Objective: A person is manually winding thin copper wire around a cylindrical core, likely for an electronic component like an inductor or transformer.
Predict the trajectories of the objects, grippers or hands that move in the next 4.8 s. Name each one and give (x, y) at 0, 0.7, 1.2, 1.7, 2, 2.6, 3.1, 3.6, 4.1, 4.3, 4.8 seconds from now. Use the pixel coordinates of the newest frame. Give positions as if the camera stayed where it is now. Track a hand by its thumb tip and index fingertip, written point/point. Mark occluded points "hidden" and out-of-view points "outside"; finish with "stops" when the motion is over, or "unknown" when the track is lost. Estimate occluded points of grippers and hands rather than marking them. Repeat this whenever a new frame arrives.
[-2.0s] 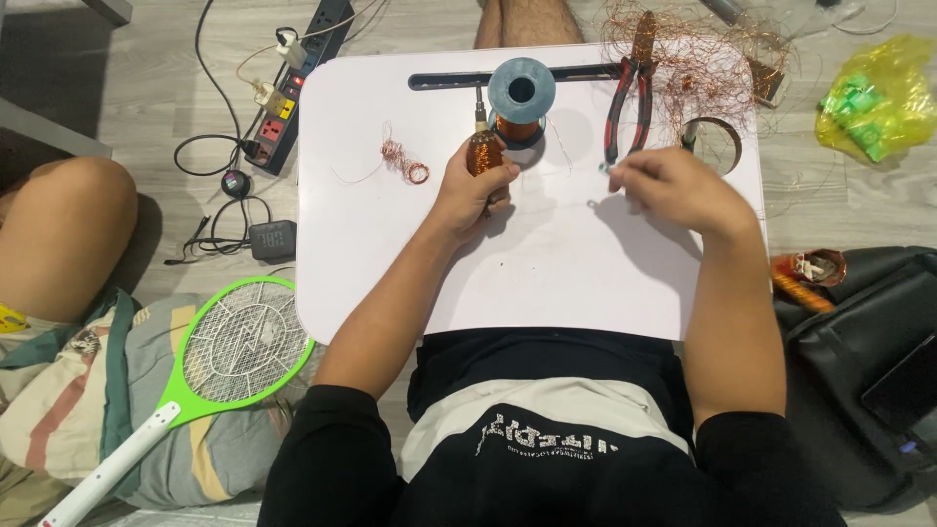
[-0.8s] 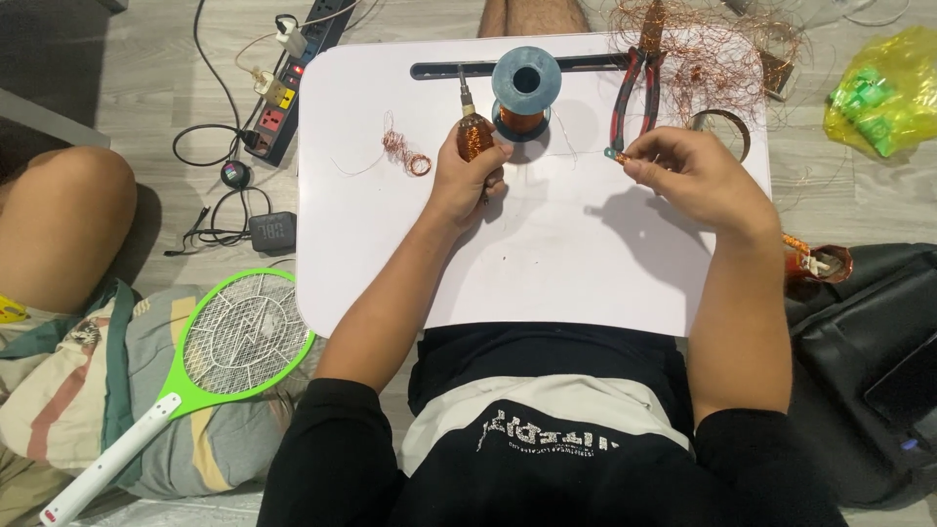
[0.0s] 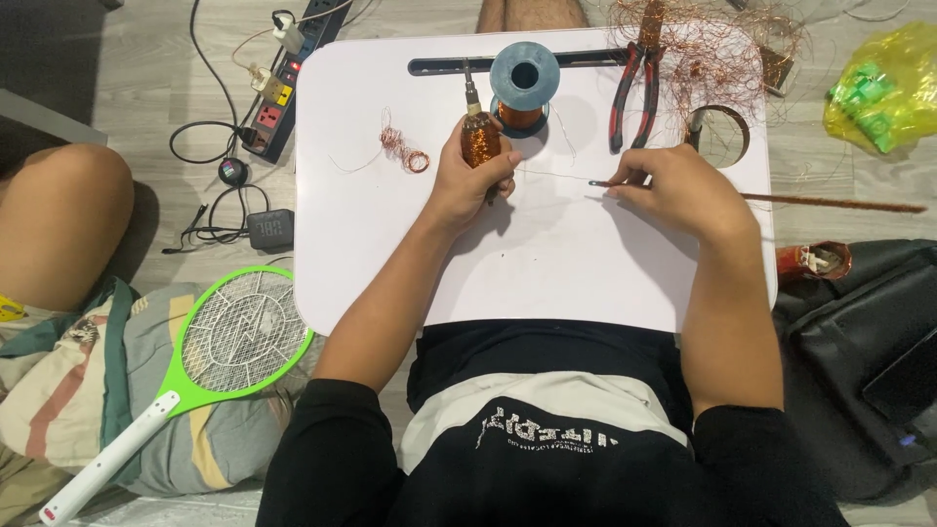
copper-wound cylindrical core with metal shaft: (479, 138) (482, 146) (470, 140) (482, 149) (483, 151) (497, 156) (462, 145) (468, 153) (461, 149) (454, 139) (466, 149)
long flat stick wrapped in copper wire: (754, 196) (739, 191) (695, 192) (714, 198) (727, 201) (714, 194) (733, 199) (758, 199) (727, 199) (726, 223) (761, 224)
left hand: (518, 156)/(500, 125) (528, 168)/(505, 132) (513, 148)/(489, 121) (518, 166)/(504, 135) (520, 168)/(503, 137) (533, 175)/(521, 147) (502, 153)/(482, 128) (509, 164)/(490, 134) (502, 161)/(482, 131) (491, 154)/(472, 124) (502, 164)/(486, 133)
right hand: (620, 195)/(618, 187) (622, 158)/(626, 149) (609, 209)/(607, 197) (622, 137)/(620, 137) (636, 119)/(628, 149) (660, 110)/(641, 146) (641, 157)/(633, 170) (631, 145)/(637, 148) (650, 123)/(644, 129) (650, 199)/(635, 197) (695, 228)/(675, 229)

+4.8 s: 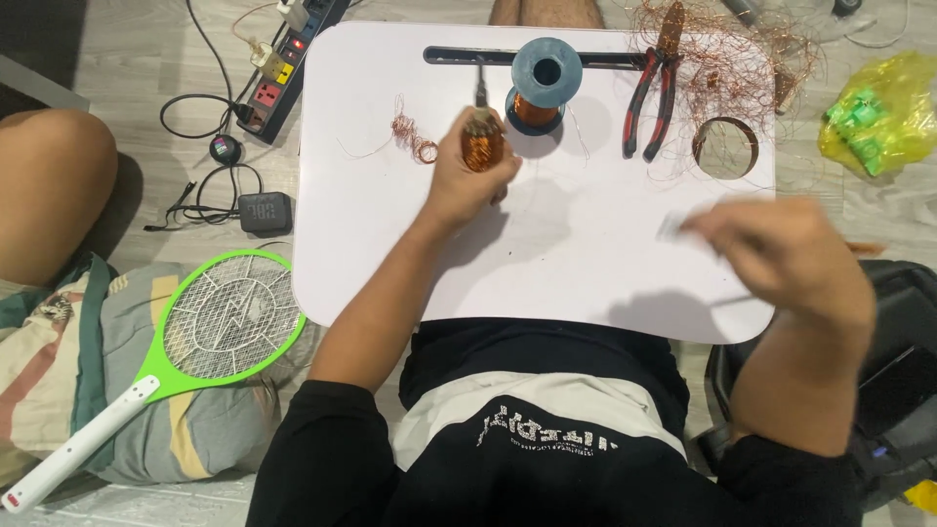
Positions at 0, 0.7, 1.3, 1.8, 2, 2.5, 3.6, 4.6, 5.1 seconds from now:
copper-wound cylindrical core with metal shaft: (482, 143) (442, 129) (445, 119) (447, 120) (451, 124) (490, 142) (506, 150) (515, 159) (525, 157)
long flat stick wrapped in copper wire: (776, 237) (835, 291) (756, 205) (782, 281) (754, 260) (773, 264) stops
left hand: (516, 161)/(503, 128) (484, 151)/(459, 114) (487, 140)/(462, 104) (487, 148)/(469, 111) (494, 149)/(473, 114) (526, 163)/(511, 132) (509, 122)/(526, 136) (526, 138)/(533, 146) (516, 123)/(541, 146)
right hand: (707, 238)/(688, 237) (687, 263)/(685, 255) (763, 207)/(749, 208) (681, 232)/(687, 225) (655, 232)/(653, 228) (541, 193)/(534, 184) (550, 166)/(538, 170) (543, 183)/(541, 184) (547, 183)/(548, 182)

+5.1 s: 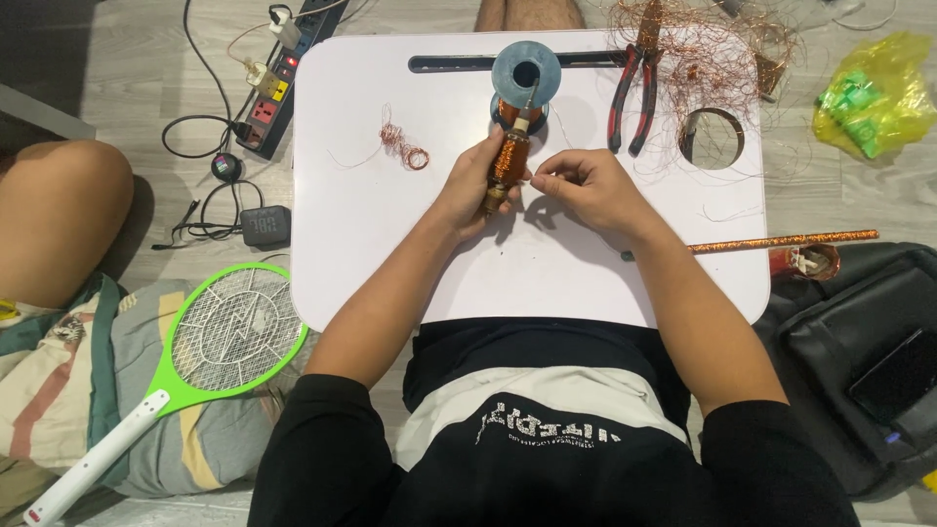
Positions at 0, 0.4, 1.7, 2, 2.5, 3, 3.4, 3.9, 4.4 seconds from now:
copper-wound cylindrical core with metal shaft: (509, 158) (505, 152) (507, 158) (513, 168) (515, 167) (514, 168) (521, 169) (514, 162) (526, 167)
left hand: (498, 125)/(525, 147) (524, 155)/(518, 151) (519, 142)/(522, 146) (518, 144)/(533, 156) (504, 129)/(528, 156) (524, 148)/(530, 157) (512, 140)/(531, 146) (540, 171)/(531, 151) (528, 153)/(534, 138)
right hand: (533, 182)/(534, 181) (530, 185)/(532, 185) (537, 188)/(541, 198) (536, 193)/(540, 202) (541, 195)/(548, 210) (544, 195)/(554, 210) (550, 191)/(555, 201) stops

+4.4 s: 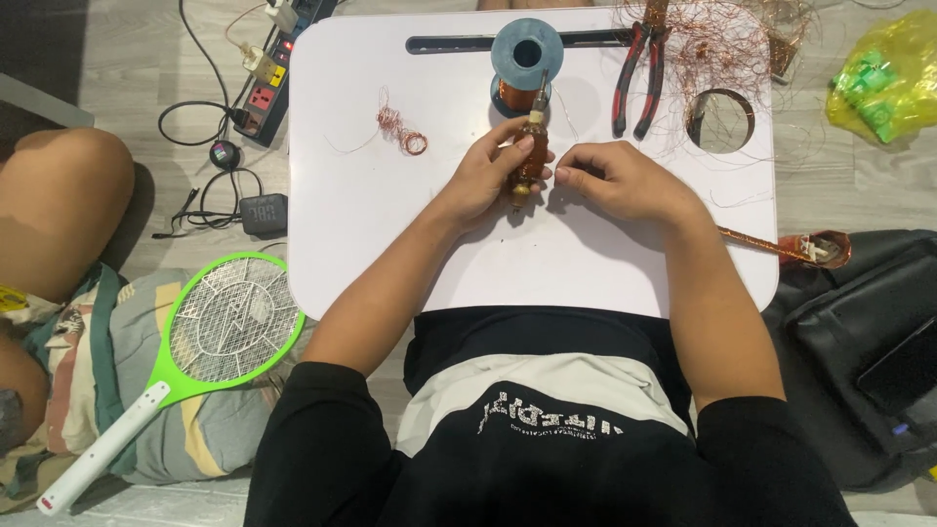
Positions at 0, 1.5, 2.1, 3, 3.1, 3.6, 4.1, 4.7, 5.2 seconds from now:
copper-wound cylindrical core with metal shaft: (530, 151) (514, 149) (506, 146) (509, 144) (510, 148) (524, 157) (528, 157) (525, 158) (507, 149)
long flat stick wrapped in copper wire: (729, 234) (674, 195) (702, 204) (689, 195) (690, 194) (686, 195) (679, 203) (687, 196) (696, 196)
left hand: (532, 136)/(538, 121) (545, 166)/(539, 127) (534, 166)/(531, 128) (538, 166)/(533, 127) (538, 169)/(533, 130) (550, 177)/(545, 143) (550, 174)/(543, 142) (545, 174)/(541, 141) (539, 166)/(530, 129)
right hand: (558, 173)/(557, 186) (567, 193)/(575, 174) (581, 197)/(583, 183) (588, 214)/(590, 205) (589, 216)/(591, 207) (589, 177)/(609, 210) (583, 200)/(598, 222) (594, 167)/(599, 184) (586, 178)/(585, 179)

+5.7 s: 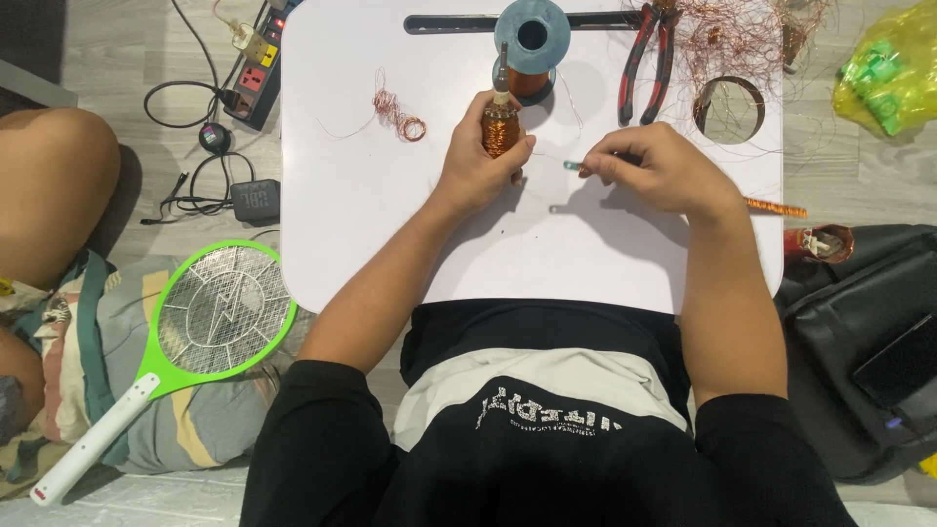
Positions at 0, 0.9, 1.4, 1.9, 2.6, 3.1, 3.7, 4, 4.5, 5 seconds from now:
copper-wound cylindrical core with metal shaft: (499, 127) (514, 141) (499, 132) (505, 135) (529, 139) (516, 159) (527, 165) (523, 169) (497, 149) (506, 151)
long flat stick wrapped in copper wire: (688, 189) (690, 197) (706, 209) (693, 215) (689, 213) (713, 209) (695, 200) (687, 203) (686, 213) (687, 226)
left hand: (533, 141)/(519, 105) (544, 152)/(533, 109) (535, 140)/(519, 103) (533, 144)/(521, 107) (561, 147)/(547, 102) (538, 151)/(536, 129) (550, 180)/(554, 134) (550, 196)/(555, 145) (532, 170)/(523, 129) (534, 170)/(530, 132)
right hand: (596, 169)/(585, 168) (603, 171)/(595, 191) (600, 166)/(600, 177) (599, 181)/(594, 199) (603, 206)/(603, 224) (597, 192)/(598, 203) (618, 140)/(607, 148) (604, 147)/(600, 149) (632, 134)/(622, 147) (617, 182)/(618, 199)

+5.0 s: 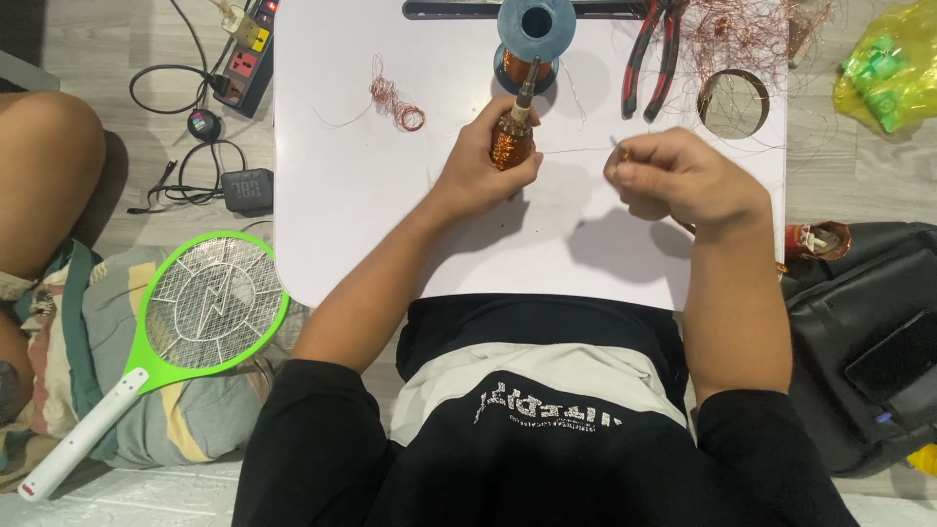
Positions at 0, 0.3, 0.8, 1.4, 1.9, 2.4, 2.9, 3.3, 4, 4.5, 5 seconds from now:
copper-wound cylindrical core with metal shaft: (511, 142) (482, 110) (499, 132) (522, 130) (470, 121) (480, 103) (481, 159) (394, 82) (385, 95) (437, 75) (471, 169)
long flat stick wrapped in copper wire: (694, 222) (671, 230) (715, 210) (691, 223) (715, 230) (721, 270) (746, 244) (781, 236) (805, 240) (801, 289) (802, 327)
left hand: (538, 162)/(536, 123) (516, 121)/(501, 84) (529, 157)/(525, 114) (536, 151)/(537, 102) (508, 154)/(499, 105) (518, 128)/(502, 77) (510, 186)/(508, 145) (458, 115)/(424, 48) (437, 123)/(408, 68) (475, 94)/(456, 47) (500, 202)/(499, 154)
right hand: (623, 176)/(624, 193) (572, 224)/(567, 229) (611, 154)/(611, 148) (606, 225)/(581, 215) (619, 152)/(615, 146) (601, 270)/(579, 261) (685, 252)/(660, 262) (676, 180)/(660, 163) (670, 231)/(657, 225) (645, 340)/(653, 341) (828, 347)/(822, 337)

